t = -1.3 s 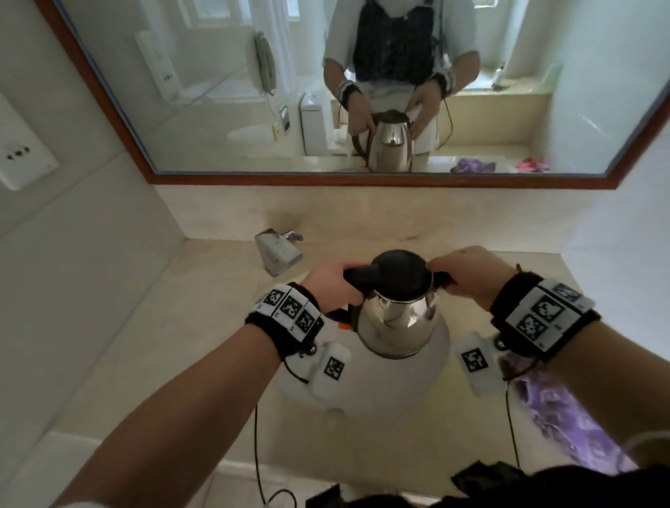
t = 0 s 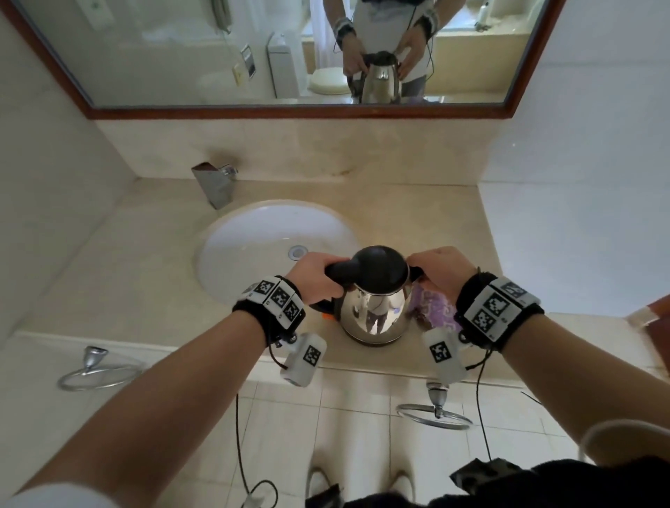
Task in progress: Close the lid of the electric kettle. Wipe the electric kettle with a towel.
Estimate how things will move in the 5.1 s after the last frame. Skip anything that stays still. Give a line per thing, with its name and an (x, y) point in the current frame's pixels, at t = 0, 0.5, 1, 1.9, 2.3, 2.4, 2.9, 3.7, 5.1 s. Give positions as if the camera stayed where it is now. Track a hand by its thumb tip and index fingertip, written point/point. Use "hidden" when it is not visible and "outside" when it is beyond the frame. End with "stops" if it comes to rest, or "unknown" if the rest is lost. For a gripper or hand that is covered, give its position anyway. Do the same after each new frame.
steel electric kettle with black lid: (375, 296) (373, 299) (377, 297) (361, 300) (354, 282) (352, 282) (345, 282) (360, 289) (366, 285)
purple towel: (432, 307) (432, 307) (437, 287) (415, 270) (391, 286) (385, 291) (385, 291) (383, 327) (412, 298)
left hand: (341, 293)/(357, 279) (343, 292)/(356, 278) (352, 289)/(356, 269) (324, 297)/(333, 286) (322, 298)/(326, 288) (322, 299)/(324, 292) (322, 298)/(324, 293) (319, 301)/(324, 290) (327, 274)/(340, 267)
right hand: (407, 263)/(411, 267) (407, 280)/(409, 276) (418, 298)/(424, 268) (409, 298)/(408, 282) (346, 305)/(385, 301) (348, 306)/(374, 314) (357, 288)/(371, 300) (360, 321)/(372, 325) (416, 300)/(409, 296)

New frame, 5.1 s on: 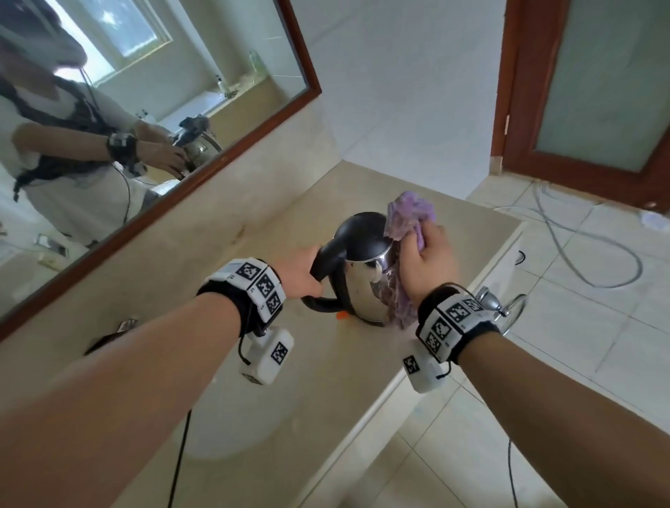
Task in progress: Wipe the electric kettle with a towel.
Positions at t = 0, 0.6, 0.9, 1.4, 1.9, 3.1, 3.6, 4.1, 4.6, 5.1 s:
steel electric kettle with black lid: (363, 267) (362, 258) (359, 258) (366, 258) (369, 254) (399, 218) (392, 225) (374, 229) (387, 226) (385, 225)
purple towel: (406, 236) (405, 216) (409, 222) (410, 238) (412, 242) (414, 252) (413, 243) (383, 220) (408, 242) (402, 274)
left hand: (324, 294)/(327, 276) (310, 270)/(328, 257) (312, 257)/(325, 247) (308, 248)/(323, 239) (337, 223)/(332, 217) (395, 207)/(410, 188) (407, 216)/(368, 171) (374, 232)/(387, 184) (389, 227)/(370, 168) (401, 221)/(370, 179)
right hand: (412, 231)/(403, 236) (414, 210)/(409, 220) (419, 214)/(420, 231) (392, 196)/(388, 219) (411, 195)/(403, 215) (430, 212)/(421, 230) (416, 201)/(416, 218) (382, 170)/(378, 184) (409, 204)/(398, 221) (430, 232)/(420, 232)

